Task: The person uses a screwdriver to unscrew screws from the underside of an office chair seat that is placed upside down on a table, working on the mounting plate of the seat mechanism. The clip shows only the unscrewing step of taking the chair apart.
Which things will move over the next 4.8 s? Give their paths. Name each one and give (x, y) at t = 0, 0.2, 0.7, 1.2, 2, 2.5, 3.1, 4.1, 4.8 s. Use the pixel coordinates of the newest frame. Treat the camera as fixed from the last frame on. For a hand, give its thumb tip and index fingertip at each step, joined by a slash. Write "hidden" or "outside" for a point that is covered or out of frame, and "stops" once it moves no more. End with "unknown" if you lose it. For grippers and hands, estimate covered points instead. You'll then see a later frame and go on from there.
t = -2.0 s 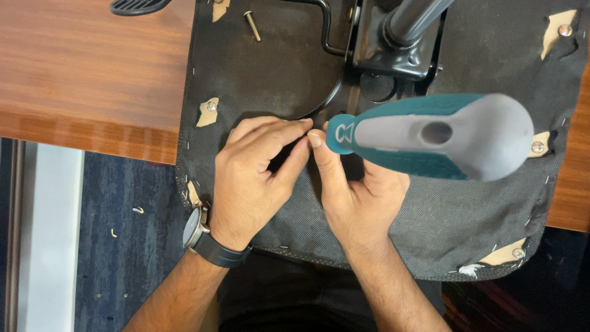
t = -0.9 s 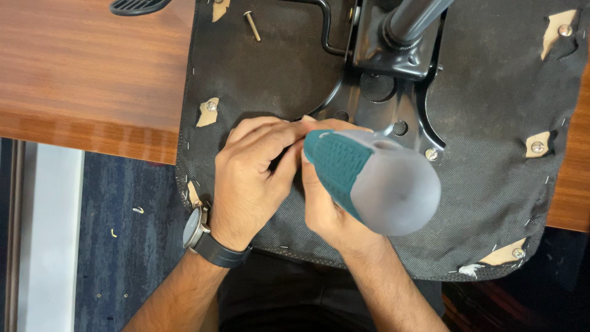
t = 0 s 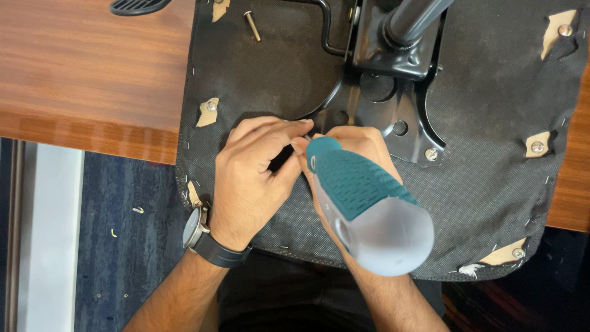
teal and grey screwdriver: (369, 203) (376, 203) (352, 181) (385, 153) (427, 153) (423, 148) (402, 165) (398, 171) (350, 191)
left hand: (310, 147)/(308, 126) (308, 148)/(306, 127) (298, 141)/(307, 125) (303, 140)/(309, 126) (307, 143)/(308, 125) (307, 143)/(308, 125) (304, 142)/(308, 128) (307, 142)/(303, 129) (302, 143)/(299, 135)
right hand: (297, 149)/(314, 154) (291, 144)/(315, 156) (301, 156)/(307, 146) (309, 144)/(313, 138) (313, 141)/(324, 134) (318, 141)/(322, 129) (310, 141)/(317, 131) (314, 142)/(313, 113) (300, 159)/(313, 134)

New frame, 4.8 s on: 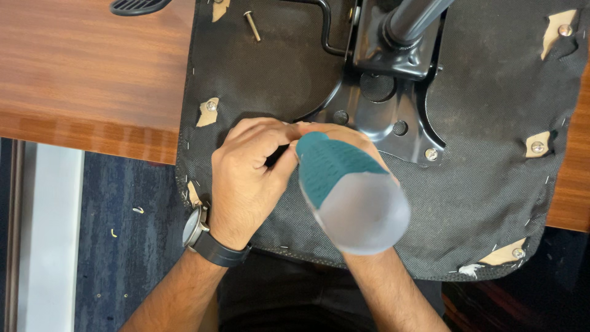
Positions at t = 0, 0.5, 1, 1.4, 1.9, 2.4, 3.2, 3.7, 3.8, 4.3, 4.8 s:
teal and grey screwdriver: (350, 191) (349, 189) (344, 154) (378, 181) (395, 190) (377, 161) (362, 200) (406, 148) (404, 151) (395, 157) (399, 156)
left hand: (302, 142)/(300, 135) (303, 143)/(300, 131) (308, 147)/(307, 125) (305, 147)/(306, 129) (305, 145)/(310, 131) (307, 142)/(310, 124) stops
right hand: (300, 159)/(313, 133) (307, 148)/(306, 127) (305, 148)/(308, 138) (301, 141)/(303, 130) (300, 142)/(306, 135) (308, 149)/(307, 138) (302, 144)/(316, 122) (311, 140)/(306, 125) (304, 146)/(308, 129) (307, 142)/(316, 139) (309, 144)/(319, 141)

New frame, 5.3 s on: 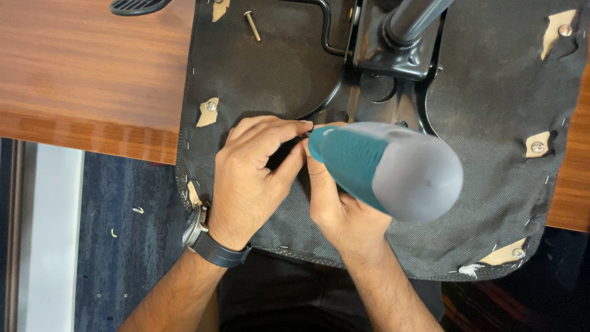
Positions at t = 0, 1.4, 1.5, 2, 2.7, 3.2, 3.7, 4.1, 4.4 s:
teal and grey screwdriver: (385, 168) (383, 166) (368, 179) (349, 198) (400, 195) (375, 175) (379, 161) (359, 203) (352, 190)
right hand: (307, 147)/(316, 135) (310, 149)/(314, 130) (302, 156)/(310, 137) (296, 156)/(309, 135) (302, 148)/(306, 140) (306, 147)/(302, 130) (309, 153)/(308, 137) (295, 153)/(298, 132) (299, 152)/(300, 126)

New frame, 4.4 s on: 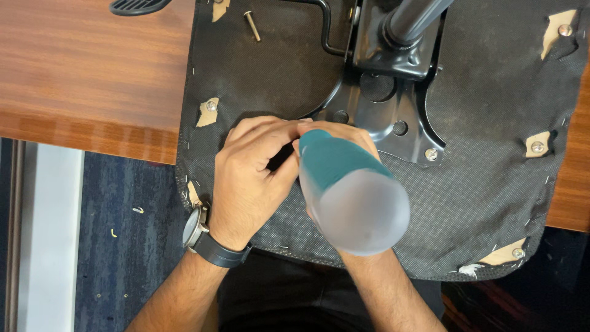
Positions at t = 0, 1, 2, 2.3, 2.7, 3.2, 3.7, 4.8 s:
teal and grey screwdriver: (352, 189) (383, 201) (404, 149) (341, 184) (328, 191) (328, 200) (320, 198) (367, 175)
right hand: (299, 151)/(300, 126) (308, 152)/(305, 134) (316, 141)/(315, 127) (301, 146)/(307, 128) (296, 153)/(308, 137) (291, 156)/(306, 146) (293, 159)/(311, 141) (321, 145)/(319, 128)

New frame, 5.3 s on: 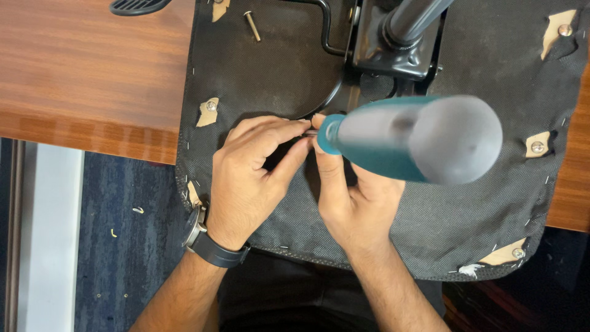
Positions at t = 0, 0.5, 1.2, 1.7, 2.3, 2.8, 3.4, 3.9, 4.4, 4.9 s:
teal and grey screwdriver: (409, 139) (353, 207) (432, 154) (344, 239) (330, 136) (305, 169) (365, 156) (330, 168) (341, 195) (263, 212)
left hand: (308, 144)/(306, 126) (303, 143)/(303, 133) (305, 141)/(303, 131) (298, 145)/(293, 136) (296, 145)/(301, 136) (303, 158)/(302, 129) (293, 144)/(300, 128) (301, 147)/(306, 129) (299, 147)/(302, 132) (310, 160)/(305, 138)
right hand: (316, 140)/(318, 125) (298, 155)/(306, 143) (318, 143)/(320, 134) (294, 139)/(302, 123) (312, 153)/(305, 145) (289, 157)/(301, 128) (296, 145)/(304, 129) (297, 163)/(316, 136) (289, 163)/(293, 128) (284, 155)/(298, 129)

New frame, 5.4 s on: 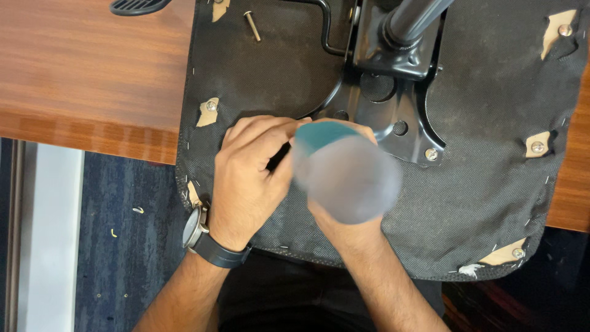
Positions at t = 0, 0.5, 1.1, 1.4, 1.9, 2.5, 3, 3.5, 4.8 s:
teal and grey screwdriver: (345, 171) (370, 172) (359, 178) (318, 170) (382, 161) (371, 144) (367, 112) (386, 130) (416, 124)
right hand: (293, 153)/(296, 130) (294, 143)/(297, 131) (293, 143)/(293, 120) (287, 169)/(316, 119) (305, 144)/(301, 123) (305, 146)/(306, 131) (313, 148)/(312, 129) (310, 143)/(309, 130) (318, 140)/(317, 128)

